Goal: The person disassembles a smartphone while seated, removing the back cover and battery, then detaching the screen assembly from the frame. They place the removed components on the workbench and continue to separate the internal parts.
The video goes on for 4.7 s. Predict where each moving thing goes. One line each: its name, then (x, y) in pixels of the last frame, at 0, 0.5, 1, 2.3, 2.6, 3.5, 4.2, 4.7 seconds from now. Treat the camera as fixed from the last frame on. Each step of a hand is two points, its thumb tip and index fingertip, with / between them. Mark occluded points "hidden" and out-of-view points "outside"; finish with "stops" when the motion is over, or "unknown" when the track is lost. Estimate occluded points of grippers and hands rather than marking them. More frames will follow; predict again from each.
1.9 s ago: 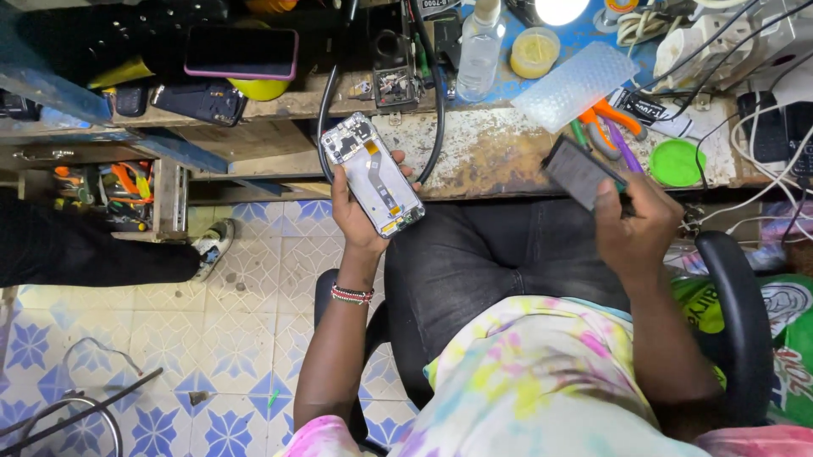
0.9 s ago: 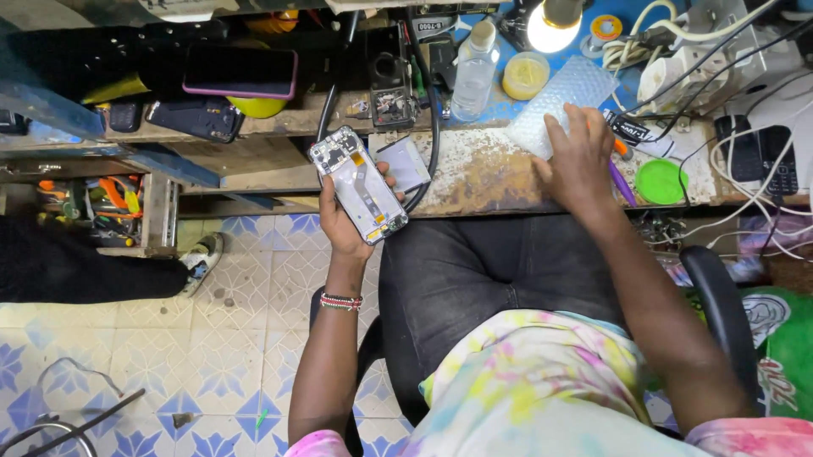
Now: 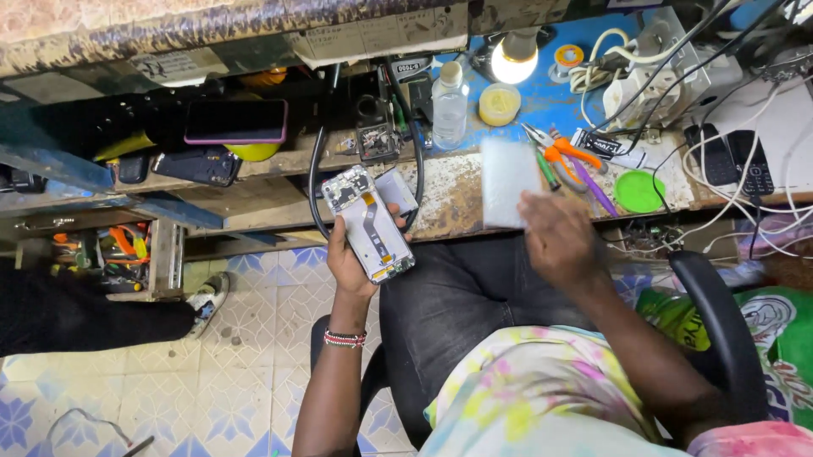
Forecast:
smartphone frame with circuit board: (368, 223) (428, 247) (449, 257) (426, 244) (427, 244) (413, 241) (426, 218) (407, 212)
bubble wrap sleeve: (511, 182) (492, 193) stops
left hand: (336, 216)/(384, 201) (390, 233)/(452, 232) (413, 241)/(463, 247) (393, 231)/(449, 229) (396, 234)/(450, 230) (376, 230)/(440, 226) (462, 273)/(456, 229) (453, 263)/(436, 214)
right hand: (531, 218)/(516, 206) (510, 251)/(501, 226) (465, 245)/(459, 235) (446, 295)/(436, 274) (452, 284)/(440, 268) (446, 294)/(455, 271) (464, 270)/(472, 251) (519, 244)/(509, 270)

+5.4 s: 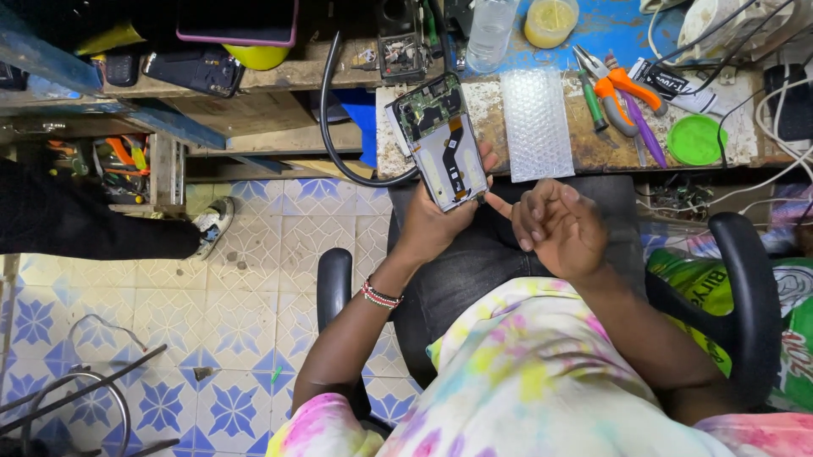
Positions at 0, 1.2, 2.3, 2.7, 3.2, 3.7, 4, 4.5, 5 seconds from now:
smartphone frame with circuit board: (441, 142) (453, 151) (461, 154) (451, 148) (439, 146) (434, 149) (431, 149) (464, 159) (478, 144)
phone screen with flex cable: hidden hidden hidden hidden hidden hidden hidden (469, 157) (478, 144)
left hand: (486, 204)/(471, 144) (490, 215)/(479, 160) (492, 217)/(489, 165) (488, 214)/(478, 157) (477, 197)/(466, 152) (483, 185)/(457, 146) (482, 187)/(448, 145) (479, 194)/(428, 132) (438, 180)/(424, 146)
right hand: (569, 189)/(543, 221) (492, 200)/(488, 192) (487, 213)/(490, 201) (506, 191)/(501, 179) (477, 217)/(479, 196) (469, 206)/(479, 193) (470, 201)/(476, 185) (492, 195)/(489, 183) (499, 211)/(494, 207)

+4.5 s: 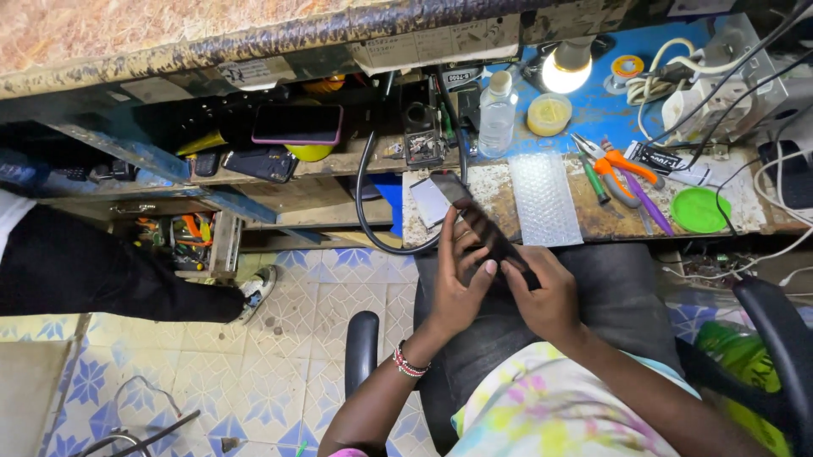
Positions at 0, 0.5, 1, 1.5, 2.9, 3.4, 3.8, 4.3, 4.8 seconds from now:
smartphone frame with circuit board: (480, 231) (493, 218) (472, 237) (499, 223) (499, 294) (497, 291) (477, 269) (459, 245) (460, 250)
phone screen with flex cable: (484, 230) (493, 218) (472, 237) (499, 223) (497, 294) (501, 296) (483, 269) (476, 252) (474, 255)
left hand: (493, 261)/(448, 210) (458, 249)/(446, 220) (418, 225)/(453, 206) (426, 227)/(478, 228) (477, 259)/(534, 272) (486, 260)/(529, 277) (454, 242)/(498, 250) (459, 247)/(487, 243) (467, 250)/(475, 233)
right hand: (508, 262)/(504, 252) (515, 277)/(510, 273) (500, 292)/(497, 291) (516, 286)/(508, 275) (526, 255)/(512, 250) (523, 265)/(527, 254) (521, 263)/(527, 241) (470, 307)/(483, 262) (463, 310)/(481, 261)

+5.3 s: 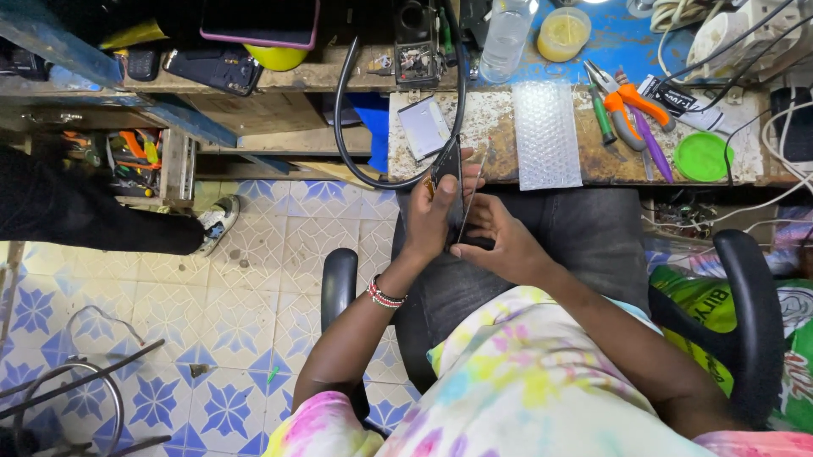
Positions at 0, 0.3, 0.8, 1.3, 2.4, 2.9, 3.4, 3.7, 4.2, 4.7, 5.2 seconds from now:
smartphone frame with circuit board: (450, 185) (440, 187) (444, 182) (434, 187) (437, 183) (432, 183) (436, 189) (444, 183) (463, 209) (457, 203) (441, 187)
phone screen with flex cable: (473, 194) (485, 195) (497, 189) (508, 195) (498, 211) (489, 232) (502, 210) (484, 189) (484, 198) (473, 194) (460, 185)
left hand: (450, 178)/(468, 151) (419, 178)/(456, 148) (457, 196)/(447, 141) (445, 218)/(428, 145) (425, 207)/(446, 133) (411, 199)/(436, 134) (414, 202)/(445, 139) (450, 184)/(448, 136) (479, 199)/(464, 161) (471, 181)/(457, 157) (423, 155)/(421, 147)
right hand: (454, 254)/(467, 197) (454, 255)/(464, 199) (464, 247)/(474, 190) (476, 237)/(488, 181) (456, 239)/(481, 186) (448, 249)/(471, 192) (453, 246)/(480, 189) (460, 246)/(468, 188) (479, 261)/(467, 219) (476, 253)/(468, 198) (478, 225)/(474, 182)

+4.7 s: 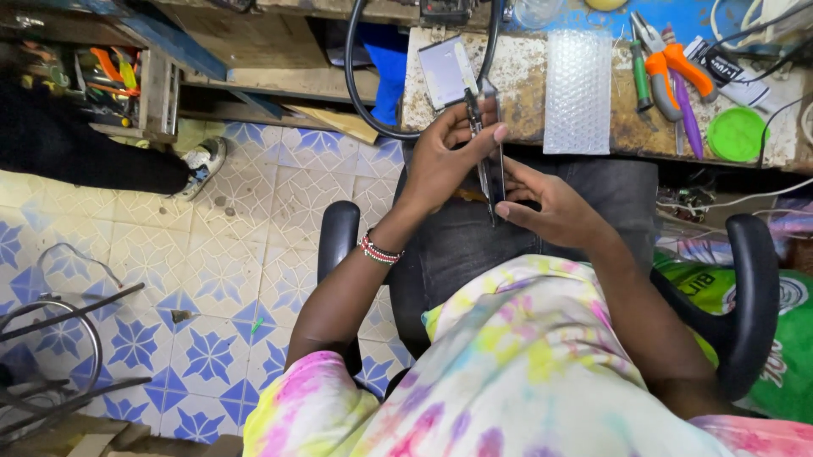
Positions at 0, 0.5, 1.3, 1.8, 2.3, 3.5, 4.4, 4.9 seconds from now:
smartphone frame with circuit board: (481, 157) (465, 139) (465, 140) (463, 138) (465, 140) (480, 156) (474, 147) (474, 143)
phone screen with flex cable: (498, 150) (486, 137) (483, 134) (481, 133) (483, 135) (504, 144) (605, 102) (647, 101)
left hand: (504, 132)/(487, 105) (452, 97)/(445, 91) (456, 96)/(446, 93) (451, 98)/(446, 98) (454, 99)/(445, 95) (491, 132)/(491, 94) (482, 121)/(477, 85) (477, 117)/(466, 83)
right hand: (495, 214)/(490, 154) (500, 184)/(503, 135) (499, 179)/(499, 144) (497, 181)/(498, 143) (500, 178)/(499, 145) (502, 214)/(504, 149) (564, 184)/(589, 107) (580, 186)/(658, 91)

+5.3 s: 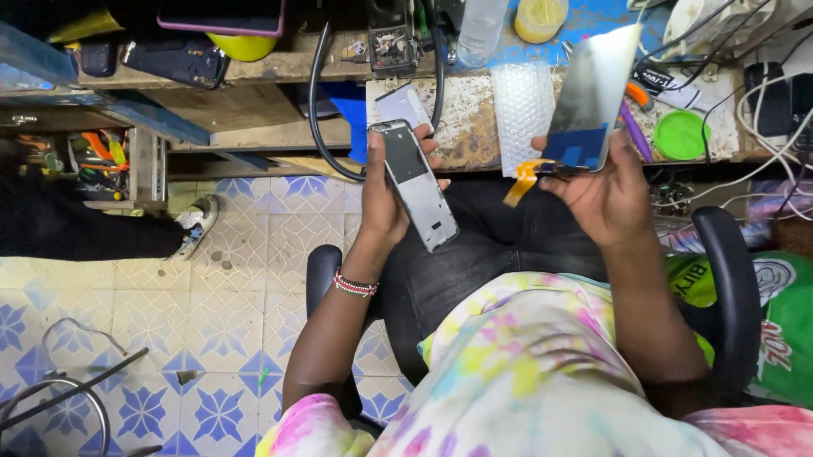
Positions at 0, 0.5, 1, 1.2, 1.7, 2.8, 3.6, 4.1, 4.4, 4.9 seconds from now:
smartphone frame with circuit board: (414, 185) (416, 188) (426, 189) (428, 188) (434, 196) (471, 212) (438, 216) (449, 216) (447, 220) (449, 230)
phone screen with flex cable: (591, 99) (535, 115) stops
left hand: (375, 137)/(426, 127) (376, 133)/(440, 132) (385, 136)/(458, 133) (385, 137)/(457, 134) (391, 146)/(469, 142) (440, 158)/(513, 169) (401, 167)/(464, 166) (419, 165)/(472, 172) (420, 166)/(470, 177) (420, 175)/(475, 185)
right hand: (622, 131)/(575, 114) (576, 120)/(531, 129) (563, 140)/(564, 122) (560, 143)/(562, 125) (529, 174)/(560, 121) (668, 120)/(673, 108) (481, 187)/(465, 184) (418, 61)/(400, 46) outside/(441, 12) outside

